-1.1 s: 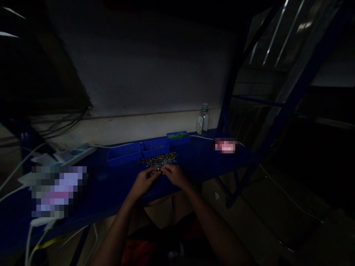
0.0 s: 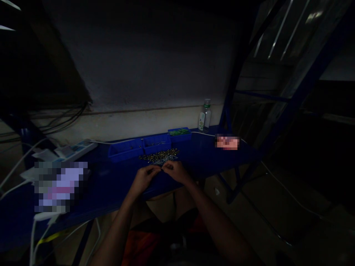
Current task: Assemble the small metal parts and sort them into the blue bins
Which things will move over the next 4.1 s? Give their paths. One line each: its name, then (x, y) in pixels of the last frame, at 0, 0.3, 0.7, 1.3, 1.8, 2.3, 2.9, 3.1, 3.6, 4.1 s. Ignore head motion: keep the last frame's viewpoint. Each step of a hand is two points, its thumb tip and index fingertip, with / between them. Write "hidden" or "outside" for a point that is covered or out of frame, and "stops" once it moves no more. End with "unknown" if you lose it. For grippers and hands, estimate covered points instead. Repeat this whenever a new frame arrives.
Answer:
small metal part: (161, 168) (159, 168) (159, 168) (161, 166) (120, 132) hidden hidden hidden hidden hidden
left hand: (160, 170)/(162, 170) (159, 169)/(161, 170) (159, 169)/(161, 171) (160, 169)/(162, 170) (120, 136)/(119, 136) (140, 161)/(139, 159) (139, 158)/(138, 160) (140, 158)/(138, 159) (143, 156)/(140, 159) unknown

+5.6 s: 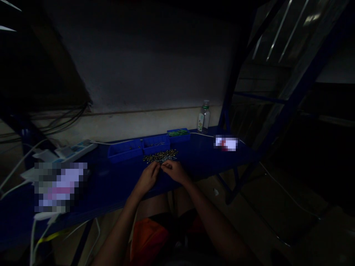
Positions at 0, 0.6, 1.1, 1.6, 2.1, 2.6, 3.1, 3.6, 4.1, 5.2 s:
small metal part: (160, 164) (160, 164) (161, 166) (160, 165) (142, 148) hidden hidden hidden hidden hidden
small metal part: hidden hidden hidden hidden hidden hidden (175, 148) (166, 165) (161, 169) (161, 170)
left hand: (160, 166)/(161, 170) (159, 164)/(159, 170) (161, 167)/(161, 166) (160, 167)/(163, 169) (141, 150)/(143, 152) (151, 165)/(151, 162) (155, 171)/(158, 169) (159, 173)/(161, 170) (162, 172)/(162, 172) (160, 175)/(162, 173)
right hand: (163, 167)/(161, 167) (163, 167)/(162, 165) (164, 165)/(164, 165) (163, 166)/(162, 166) (163, 168)/(161, 169) (176, 151)/(174, 150) (176, 150)/(175, 149) (169, 167)/(167, 165) (162, 169)/(161, 172) (163, 172)/(162, 173)

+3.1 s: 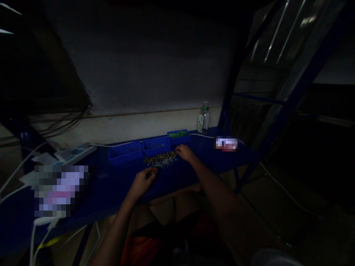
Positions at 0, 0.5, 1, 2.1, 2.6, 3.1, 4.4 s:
small metal part: (176, 150) (167, 167) (163, 171) stops
left hand: (157, 173)/(159, 171) (161, 176)/(163, 172) (163, 175)/(163, 174) (161, 177)/(164, 176) (162, 176)/(164, 177) (162, 174)/(164, 175) (162, 175)/(163, 173)
right hand: (177, 151)/(176, 150) (171, 169)/(168, 167) (163, 172)/(162, 174) (165, 174)/(164, 175) stops

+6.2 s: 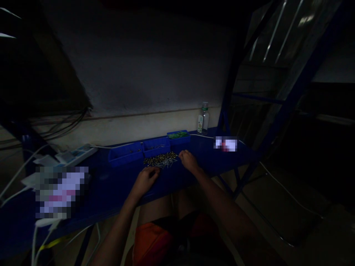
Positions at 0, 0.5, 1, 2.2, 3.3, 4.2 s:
small metal part: (179, 155) (162, 170) stops
right hand: (179, 156)/(179, 158) (165, 172)/(164, 173) stops

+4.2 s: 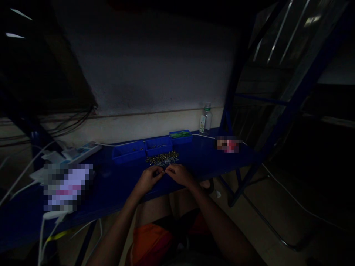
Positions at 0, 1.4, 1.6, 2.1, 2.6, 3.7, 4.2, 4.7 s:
left hand: (164, 173)/(164, 173) (163, 173)/(166, 171) (164, 173)/(166, 171) (164, 173)/(165, 171) (164, 173)/(166, 171) (140, 154)/(131, 149) (155, 174)/(156, 171) (155, 175)/(156, 172)
right hand: (167, 171)/(166, 173) (166, 172)/(165, 173) (167, 172)/(165, 173) (167, 172)/(165, 172) (166, 173)/(164, 173) (169, 170)/(167, 169) (177, 161)/(177, 158) (179, 161)/(178, 161)

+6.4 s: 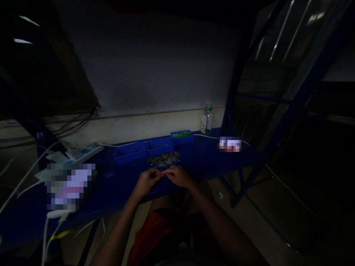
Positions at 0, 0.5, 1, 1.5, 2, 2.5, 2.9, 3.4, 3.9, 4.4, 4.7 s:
small metal part: (163, 173) (162, 170) (162, 172) (162, 171) (162, 171) (161, 171) (159, 167) (151, 153) hidden hidden hidden
left hand: (163, 175)/(162, 176) (160, 175)/(161, 175) (162, 174)/(163, 174) (162, 175)/(164, 172) (160, 172)/(162, 173) (159, 175)/(161, 175) (157, 171)/(158, 171) (153, 154)/(151, 152) (156, 173)/(158, 171) stops
right hand: (167, 174)/(160, 174) (165, 172)/(162, 171) (164, 174)/(163, 174) (164, 171)/(164, 174) (165, 171)/(164, 171) (165, 172)/(165, 172) (168, 167)/(167, 165) (169, 168)/(167, 168) (180, 159)/(177, 156) (181, 158)/(179, 159) (178, 162)/(176, 160)

